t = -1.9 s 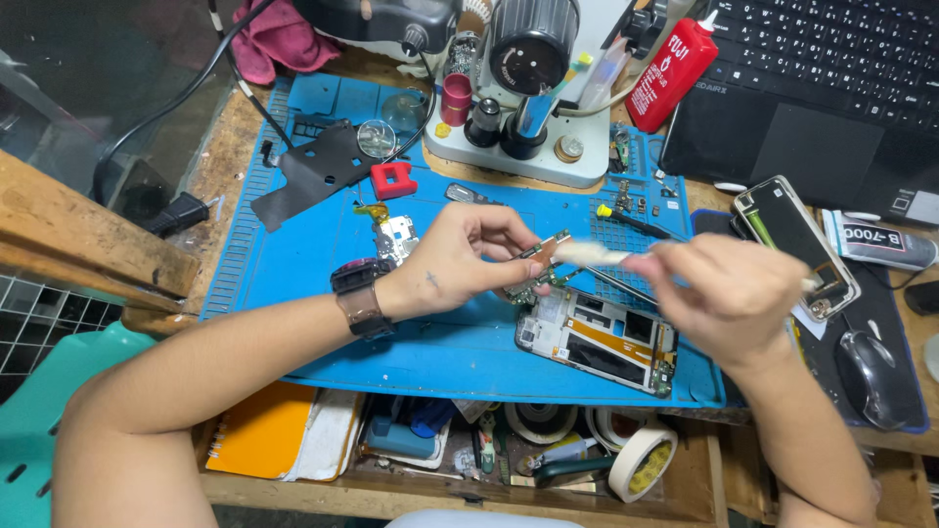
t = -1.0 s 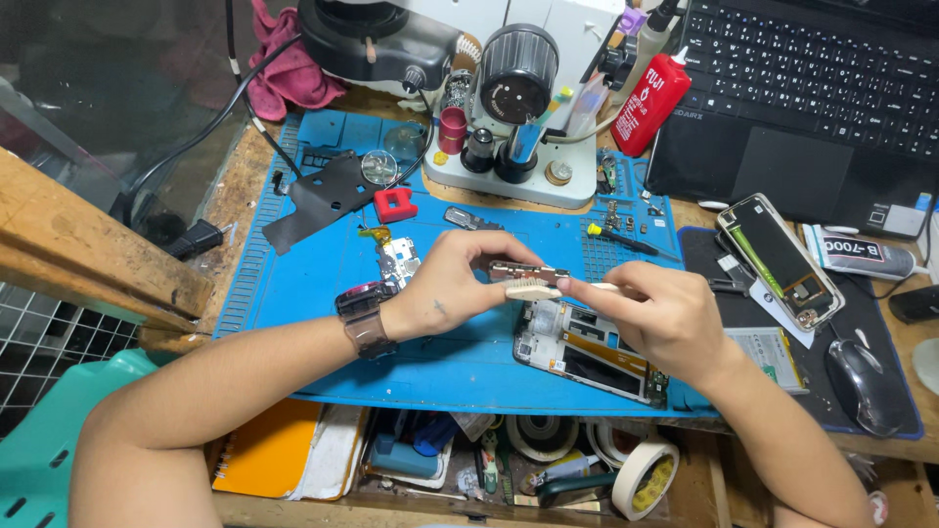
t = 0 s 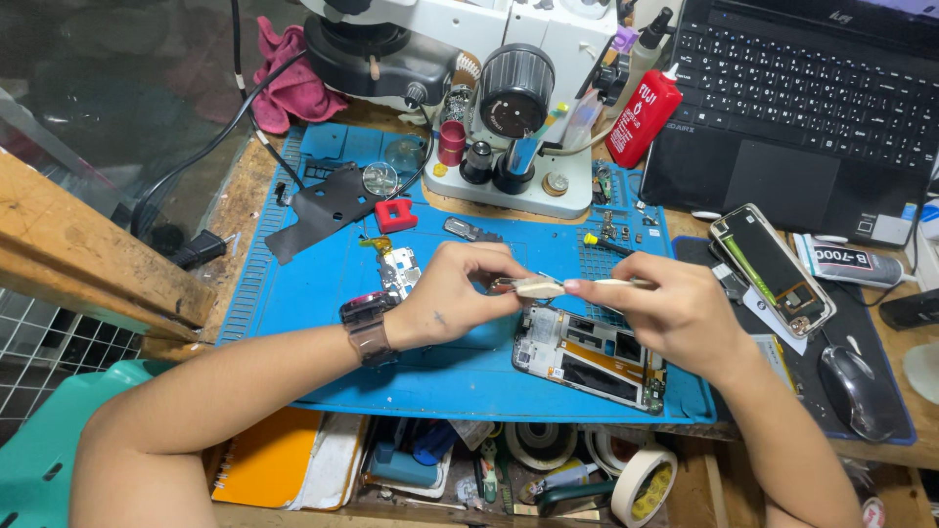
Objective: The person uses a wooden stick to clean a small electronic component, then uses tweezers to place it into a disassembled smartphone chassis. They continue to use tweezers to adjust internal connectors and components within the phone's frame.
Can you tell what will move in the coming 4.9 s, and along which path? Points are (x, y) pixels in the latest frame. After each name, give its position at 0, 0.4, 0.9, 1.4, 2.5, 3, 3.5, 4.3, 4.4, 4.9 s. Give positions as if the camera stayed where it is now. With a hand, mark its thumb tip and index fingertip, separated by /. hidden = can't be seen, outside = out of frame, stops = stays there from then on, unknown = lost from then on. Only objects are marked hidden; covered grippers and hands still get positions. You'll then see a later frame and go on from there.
cream toothbrush: (609, 286) (597, 294) (630, 273) (628, 264) (613, 286) (600, 287) (605, 280) (652, 258) (625, 281) (627, 283)
copper-shielded circuit board: (518, 283) (517, 279) (502, 264) (506, 263) (512, 267) (514, 262) (505, 260) (517, 268) (512, 265) (522, 270)
left hand: (523, 299)/(538, 282) (521, 300)/(539, 280) (519, 278)/(523, 264) (514, 278)/(518, 261) (517, 278)/(524, 267) (516, 272)/(526, 259) (515, 270)/(523, 258) (520, 279)/(524, 262) stops
right hand: (628, 308)/(572, 282) (608, 299)/(562, 290) (632, 272)/(591, 266) (635, 277)/(589, 252) (620, 288)/(575, 275) (610, 296)/(560, 280) (613, 289)/(568, 271) (626, 242)/(628, 233) (603, 280)/(603, 262) (592, 278)/(634, 292)

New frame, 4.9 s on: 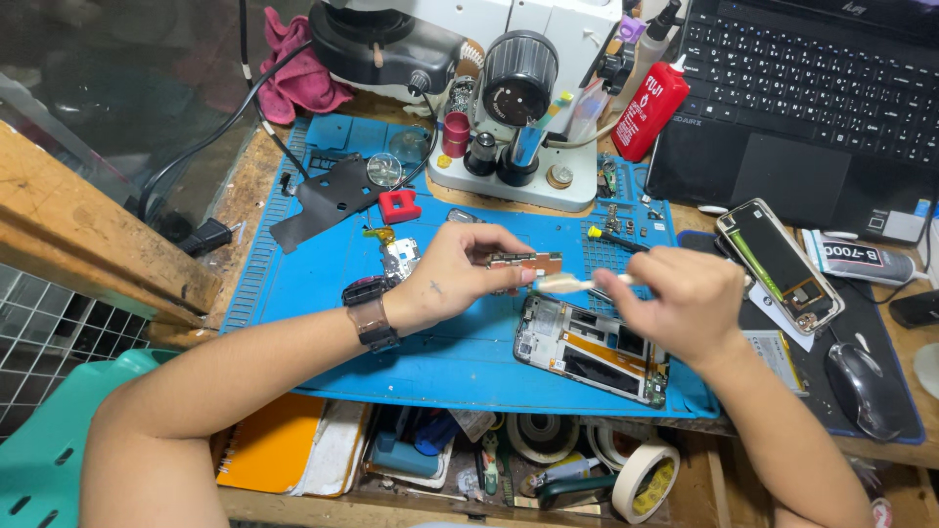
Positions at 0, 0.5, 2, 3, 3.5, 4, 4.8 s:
cream toothbrush: (634, 279) (672, 264) (609, 308) (633, 279) (601, 327) (647, 296) (688, 211)
copper-shielded circuit board: (528, 265) (524, 268) (528, 271) (521, 271) (492, 204) (469, 251) (458, 270)
phone chassis with orange ribbon cable: (591, 349) (591, 349) (591, 349) (591, 349) (588, 355) (615, 288) (655, 215)
left hand: (529, 275)/(531, 260) (524, 276)/(521, 262) (524, 273)/(530, 238) (522, 276)/(522, 245) (491, 206)/(485, 173) (473, 243)/(482, 218) (472, 243)/(461, 230)
right hand: (599, 274)/(641, 288) (626, 249)/(668, 266) (572, 317)/(594, 311) (603, 280)/(616, 276) (570, 393)/(560, 300) (611, 334)/(612, 242) (634, 232)/(685, 149)

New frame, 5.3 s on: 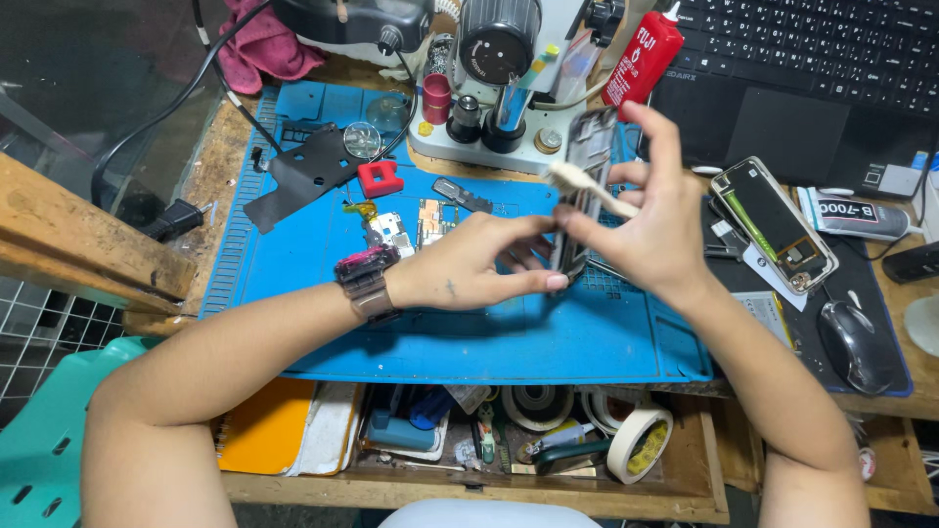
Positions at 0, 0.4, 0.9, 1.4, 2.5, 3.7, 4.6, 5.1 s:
cream toothbrush: (624, 210) (644, 221) (783, 215) (765, 232) (712, 222) (674, 230) (694, 214) (694, 214)
phone chassis with orange ribbon cable: (582, 198) (560, 189) (595, 186) (592, 190) (563, 198) (535, 181) (538, 189) (554, 211)
metal tweezers: (609, 273) (609, 273) (609, 273) (609, 273) (609, 273) (609, 273) (725, 158) (693, 268)
left hand: (555, 284)/(565, 238) (532, 247)/(544, 241) (546, 237)/(563, 238) (570, 278)/(605, 221) (539, 285)/(573, 236) (528, 259)/(555, 209) (530, 266)/(557, 215) (544, 285)/(581, 239)
right hand: (560, 214)/(630, 105) (590, 216)/(629, 109) (660, 224)/(674, 154) (666, 232)/(669, 196) (623, 217)/(626, 202) (626, 214)/(625, 193) (715, 214)/(710, 176) (739, 289)/(687, 258)

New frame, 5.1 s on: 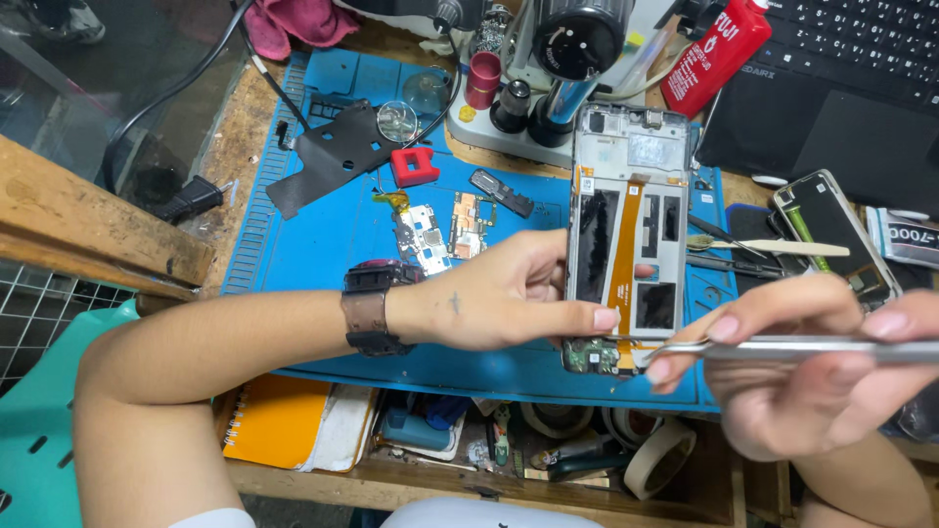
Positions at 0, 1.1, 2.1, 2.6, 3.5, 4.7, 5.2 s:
phone chassis with orange ribbon cable: (627, 239) (621, 227) (622, 232) (624, 238) (622, 237) (592, 245) (593, 253)
metal tweezers: (814, 349) (751, 409) (729, 401) (723, 407) (760, 417) (761, 353) (635, 344)
left hand: (607, 323)/(648, 267) (607, 330)/(627, 278) (606, 331)/(628, 278) (606, 334)/(629, 285) (604, 329)/(627, 278) (588, 308)/(598, 278) (585, 308)/(594, 290)
right hand: (851, 365)/(779, 310) (759, 434)/(723, 370) (742, 447)/(754, 374) (696, 407)/(735, 385) (716, 418)/(709, 396) (686, 349)/(708, 321) (653, 331)/(621, 302)

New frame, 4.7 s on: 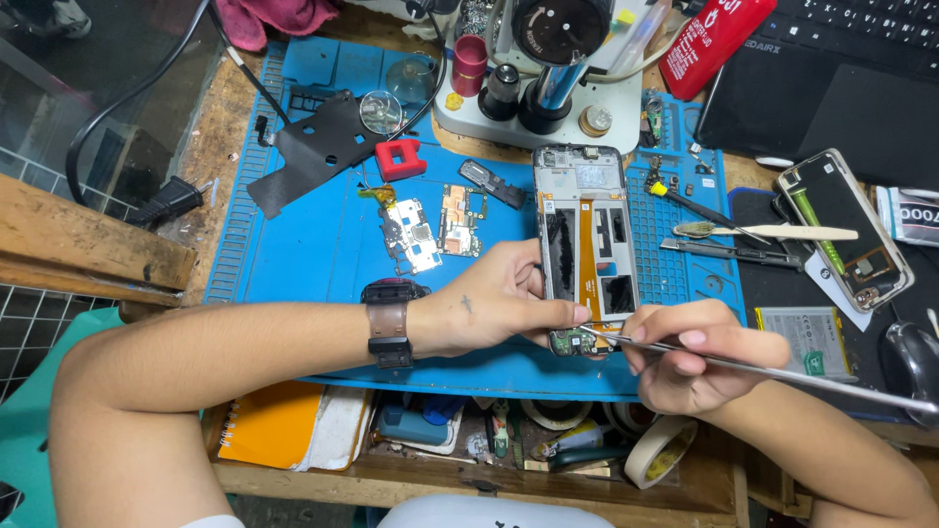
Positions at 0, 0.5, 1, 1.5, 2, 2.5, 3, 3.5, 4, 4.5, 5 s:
phone chassis with orange ribbon cable: (585, 249) (587, 258) (577, 262) (562, 260) (567, 261) (566, 250) (569, 255) (555, 283) (557, 271) (538, 302) (532, 304)
metal tweezers: (763, 371) (629, 360) (576, 365) (560, 365) (563, 374) (655, 287) (610, 249) (588, 269) (610, 280) (573, 319) (740, 219)
left hand: (582, 317)/(592, 283) (579, 317)/(589, 295) (574, 316)/(579, 302) (562, 295)/(574, 289) (551, 326)/(568, 271) (564, 322)/(544, 257) (565, 273)/(554, 289) (592, 313)/(585, 356) (580, 328)/(589, 354) (559, 461)/(568, 444) (539, 347)/(575, 328)
right hand: (684, 361)/(707, 331) (650, 340)/(615, 312) (609, 350)/(588, 319) (596, 345)/(573, 313) (589, 353)/(572, 317) (641, 278)/(645, 267) (596, 265)/(600, 262) (584, 287)/(571, 260) (596, 345)/(577, 245) (589, 363)/(560, 266) (750, 235)/(741, 203)

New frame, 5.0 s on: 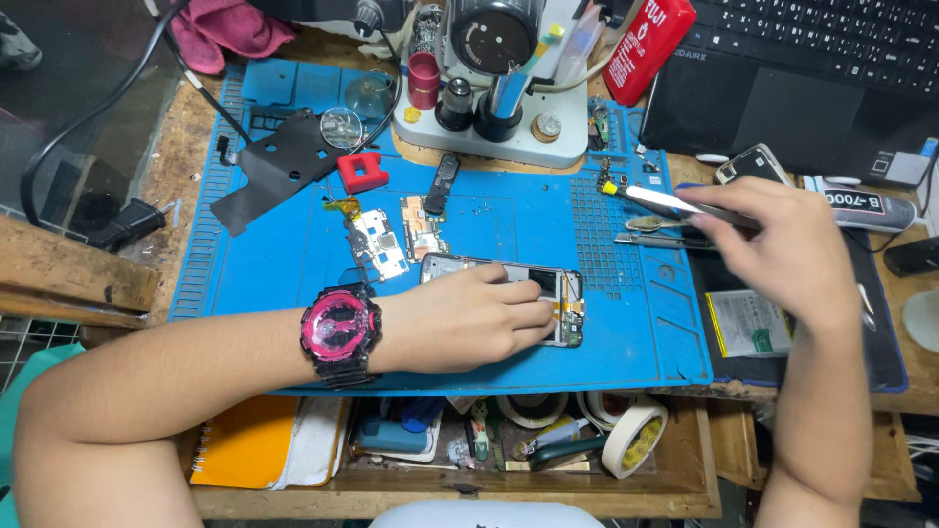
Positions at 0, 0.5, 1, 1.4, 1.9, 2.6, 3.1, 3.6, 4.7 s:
phone chassis with orange ribbon cable: (502, 301) (506, 297) (505, 294) (507, 295) (499, 294) (480, 292) stops
metal tweezers: (682, 205) (671, 204) (649, 198) stops
slim utility knife: (668, 241) (668, 241) (673, 243) (680, 248) (652, 263) (627, 260) (600, 284) (609, 287) (610, 284)
left hand: (512, 342)/(544, 321) (510, 343)/(518, 327) (509, 346)/(521, 323) (527, 352)/(576, 316) (523, 350)/(564, 315) (497, 339)/(530, 312) (493, 342)/(527, 312) stops
right hand: (700, 222)/(689, 193) (683, 218)/(680, 199) (669, 253)/(668, 230) (666, 249)/(678, 236) (640, 253)/(629, 234) (591, 248)/(582, 239) (559, 284)/(552, 274) (553, 293)/(551, 283) (545, 297)/(552, 289)

